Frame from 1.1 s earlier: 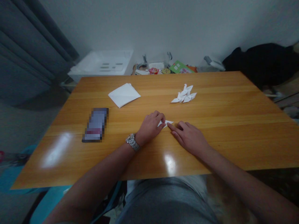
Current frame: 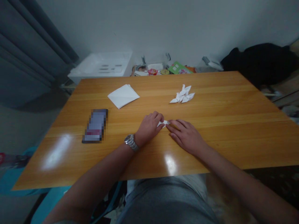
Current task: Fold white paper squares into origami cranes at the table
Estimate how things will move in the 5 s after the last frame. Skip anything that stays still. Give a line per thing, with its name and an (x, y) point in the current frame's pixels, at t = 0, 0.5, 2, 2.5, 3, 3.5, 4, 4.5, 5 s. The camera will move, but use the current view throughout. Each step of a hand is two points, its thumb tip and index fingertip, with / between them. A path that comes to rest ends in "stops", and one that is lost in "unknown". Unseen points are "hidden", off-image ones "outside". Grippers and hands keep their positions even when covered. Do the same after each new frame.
partly folded white origami paper: (163, 123) (162, 122) (159, 123) (158, 122) (159, 123) (159, 120) (159, 117) stops
left hand: (164, 125)/(163, 122) (164, 128)/(164, 127) (159, 141)/(161, 127) (160, 142)/(161, 127) (160, 140)/(161, 127) (159, 136)/(160, 125) (160, 131)/(161, 121) (159, 124)/(162, 119) (157, 124)/(159, 119)
right hand: (171, 134)/(166, 126) (170, 136)/(165, 126) (169, 137)/(165, 126) (170, 137)/(167, 125) (172, 133)/(168, 124) (171, 133)/(169, 124) (176, 121)/(171, 115) (166, 115)/(162, 115) (164, 122)/(161, 124)

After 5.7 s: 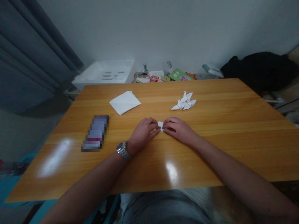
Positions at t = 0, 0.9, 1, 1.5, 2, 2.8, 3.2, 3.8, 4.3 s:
right hand: (164, 130)/(163, 131) (164, 127)/(163, 128) (164, 126)/(164, 128) (164, 126)/(163, 127) (163, 127)/(162, 128) (164, 134)/(161, 130) (165, 135)/(161, 130) (165, 136)/(162, 130) (167, 135)/(163, 128)

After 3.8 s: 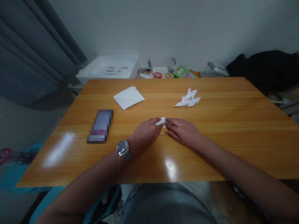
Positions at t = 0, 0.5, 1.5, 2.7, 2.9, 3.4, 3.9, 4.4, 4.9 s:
left hand: (161, 129)/(165, 125) (157, 128)/(160, 127) (157, 128)/(158, 129) (159, 130)/(161, 121) (159, 130)/(161, 122) (158, 130)/(161, 121) (160, 130)/(162, 122) (161, 131)/(162, 124) (158, 126)/(159, 123)
right hand: (168, 132)/(164, 126) (170, 130)/(165, 124) (173, 131)/(167, 124) (169, 138)/(163, 130) (168, 139)/(162, 132) (169, 133)/(164, 123) (169, 134)/(163, 123) stops

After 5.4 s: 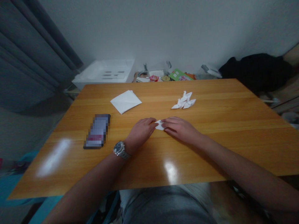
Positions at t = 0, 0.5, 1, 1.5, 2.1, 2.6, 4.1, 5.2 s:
left hand: (155, 128)/(158, 125) (160, 131)/(161, 128) (160, 129)/(160, 128) (161, 128)/(160, 128) (161, 126)/(159, 127) (160, 125)/(159, 126) (160, 131)/(160, 129) (157, 131)/(159, 129)

